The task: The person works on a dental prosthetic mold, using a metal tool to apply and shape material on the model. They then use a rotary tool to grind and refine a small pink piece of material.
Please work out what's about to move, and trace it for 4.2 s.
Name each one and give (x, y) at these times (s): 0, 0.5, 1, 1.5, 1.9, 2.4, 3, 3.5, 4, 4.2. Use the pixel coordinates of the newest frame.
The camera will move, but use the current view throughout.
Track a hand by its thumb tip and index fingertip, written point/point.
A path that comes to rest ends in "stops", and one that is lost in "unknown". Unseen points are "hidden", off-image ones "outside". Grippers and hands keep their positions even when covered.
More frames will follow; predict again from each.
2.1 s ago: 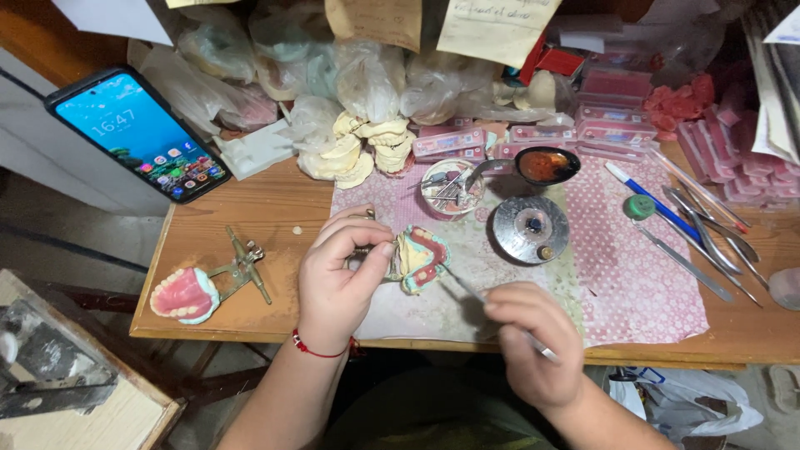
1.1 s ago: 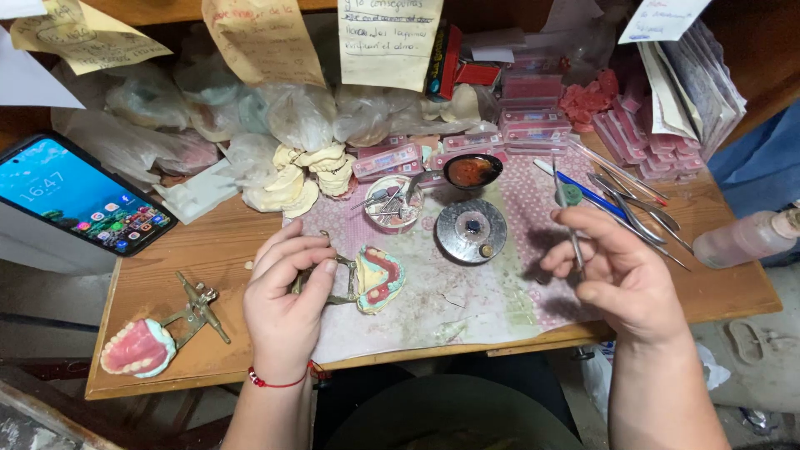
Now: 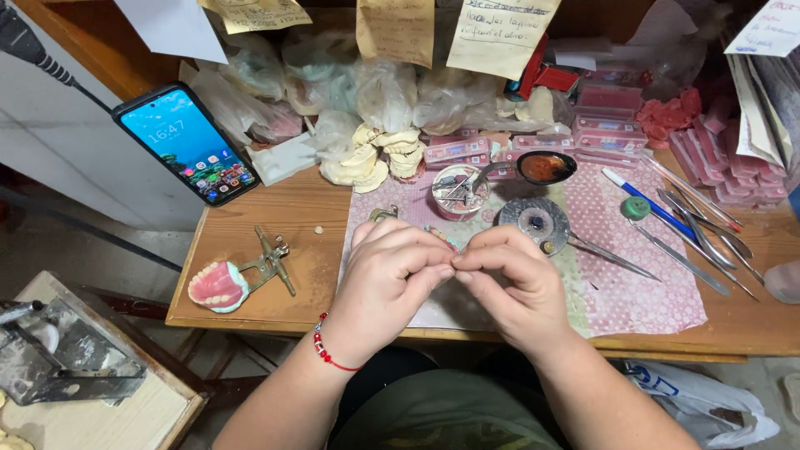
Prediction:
left hand: (452, 266)/(453, 268) (452, 257)/(455, 247) (451, 261)/(455, 259) (450, 268)/(460, 266) (441, 280)/(439, 258) (446, 287)/(439, 267) stops
right hand: (459, 271)/(455, 265) (467, 252)/(475, 228) (473, 278)/(470, 259) (463, 280)/(463, 282) (456, 279)/(456, 282) (455, 280)/(459, 286) (459, 268)/(453, 254) (456, 269)/(443, 257) (450, 275)/(449, 259) (452, 276)/(448, 262)

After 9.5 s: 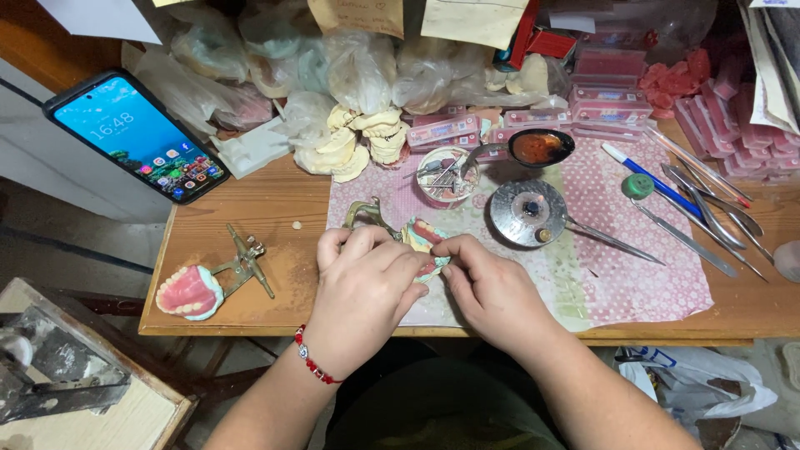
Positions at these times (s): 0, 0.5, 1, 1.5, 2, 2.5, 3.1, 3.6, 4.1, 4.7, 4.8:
lower denture model on brass articulator: (418, 239) (431, 253) (403, 261) (404, 256) (411, 253) (422, 210) (429, 222) stops
metal wax spatula: (612, 243) (612, 243) (606, 240) (646, 235) (617, 225) (636, 175) (589, 249) (552, 271) (550, 279) stops
left hand: (424, 286)/(424, 262) (422, 295)/(417, 252) (368, 294)/(363, 227) (374, 292)/(356, 209) (391, 291)/(368, 241) (411, 253)/(369, 209) (410, 264)/(375, 229) stops
right hand: (448, 269)/(436, 255) (460, 271)/(450, 240) (616, 256)/(635, 239) (623, 274)/(640, 230) (627, 226)/(604, 214) (648, 167)/(631, 167) (606, 253)/(589, 242) (567, 285)/(550, 268) (556, 292)/(545, 275) (561, 297)/(547, 284) (562, 295)/(549, 281)

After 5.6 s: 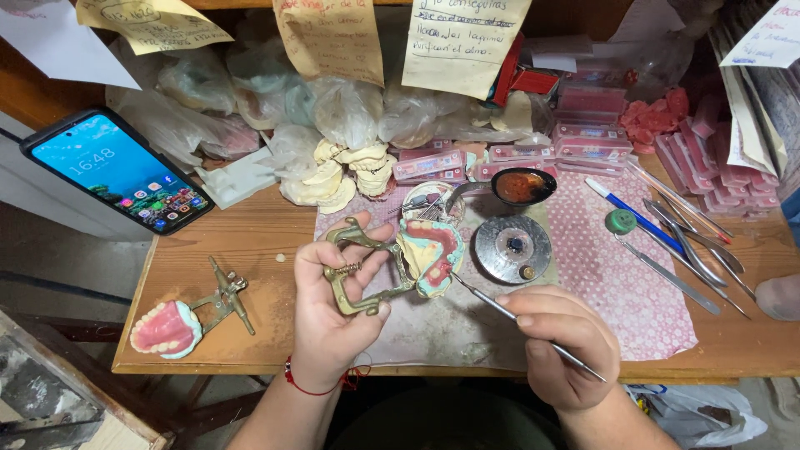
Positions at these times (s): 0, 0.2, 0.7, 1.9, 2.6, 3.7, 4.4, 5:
lower denture model on brass articulator: (401, 261) (402, 261) (402, 261) (405, 265) (388, 289) (387, 271) stops
metal wax spatula: (528, 326) (529, 325) (531, 325) (609, 241) (598, 274) (595, 266) stops
small ivory denture tooth: (280, 257) (280, 257) (280, 257) (280, 257) (280, 257) (275, 260) (345, 291) (423, 326)
left hand: (383, 303)/(343, 268) (383, 304)/(343, 268) (383, 304)/(343, 268) (379, 303)/(344, 262) (360, 321)/(342, 277) (280, 242)/(257, 270) (314, 277)/(310, 270) (422, 328)/(426, 318)
right hand: (536, 340)/(526, 327) (539, 339)/(527, 324) (539, 338)/(529, 324) (617, 245)/(606, 231) (607, 283)/(602, 268) (619, 268)/(632, 269) (595, 296)/(604, 301) (426, 325)/(424, 326)

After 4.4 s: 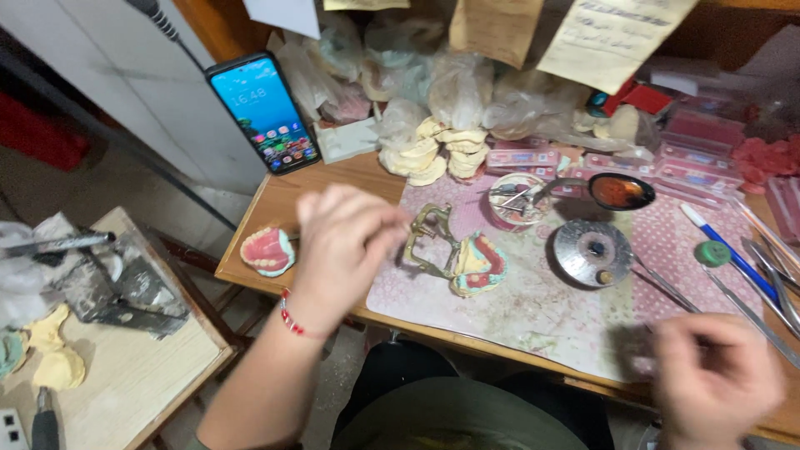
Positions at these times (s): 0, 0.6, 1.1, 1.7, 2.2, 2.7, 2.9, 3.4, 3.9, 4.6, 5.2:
small ivory denture tooth: (428, 253) (499, 297) (499, 297) (505, 298) (499, 298) (508, 303) (506, 305) hidden hidden (503, 300) (505, 300)
left hand: (408, 231)/(405, 225) (503, 294)/(509, 286) (503, 297)/(508, 289) (508, 292)/(516, 289) (501, 300)/(503, 292) (511, 303)/(511, 295) (507, 300)/(508, 297) (511, 297)/(513, 291) (508, 301)/(515, 302) (503, 293)/(508, 292) (508, 298)/(507, 293)
right hand: (671, 320)/(681, 326) (501, 297)/(496, 300) (501, 298)/(495, 296) (506, 298)/(497, 300) (504, 301)/(491, 297) (509, 302)/(499, 305) (507, 301)/(498, 305) (504, 299)/(494, 300) (509, 306)/(499, 310) (504, 304)/(489, 298) (510, 301)/(499, 311)

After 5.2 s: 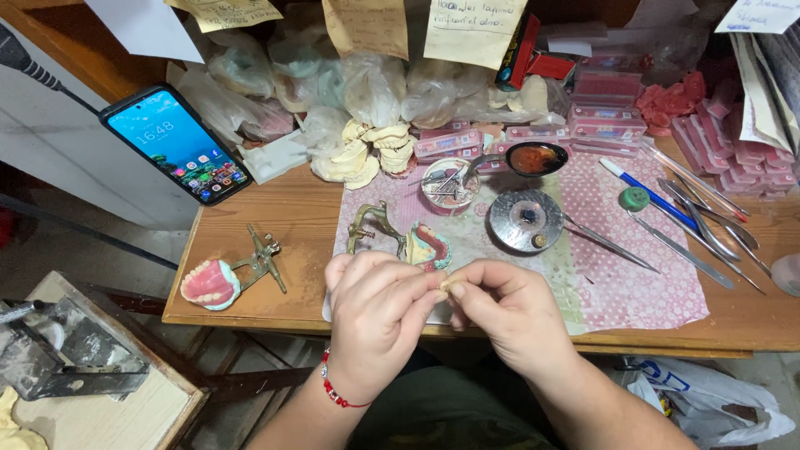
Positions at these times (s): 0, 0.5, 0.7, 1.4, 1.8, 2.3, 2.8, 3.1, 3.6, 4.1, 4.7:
small ivory denture tooth: (445, 286) (449, 287) (446, 289) (431, 295) (338, 256) (362, 260) (423, 283) (432, 289) (430, 301) (427, 314) (339, 333)
left hand: (442, 285)/(440, 280) (441, 282)/(444, 274) (441, 287)/(444, 277) (435, 299)/(435, 286) (341, 257)/(340, 253) (367, 263)/(365, 253) (424, 287)/(425, 270) (429, 293)/(431, 279) (430, 300)/(436, 295) (429, 317)/(430, 304) (343, 334)/(340, 322)
right hand: (453, 286)/(445, 297) (453, 289)/(440, 285) (450, 289)/(442, 293) (467, 299)/(466, 307) (612, 145)/(607, 158) (571, 144)/(574, 135) (450, 283)/(436, 281) (441, 287)/(437, 292) (443, 291)/(435, 299) (517, 273)/(510, 279) (557, 144)/(544, 134)

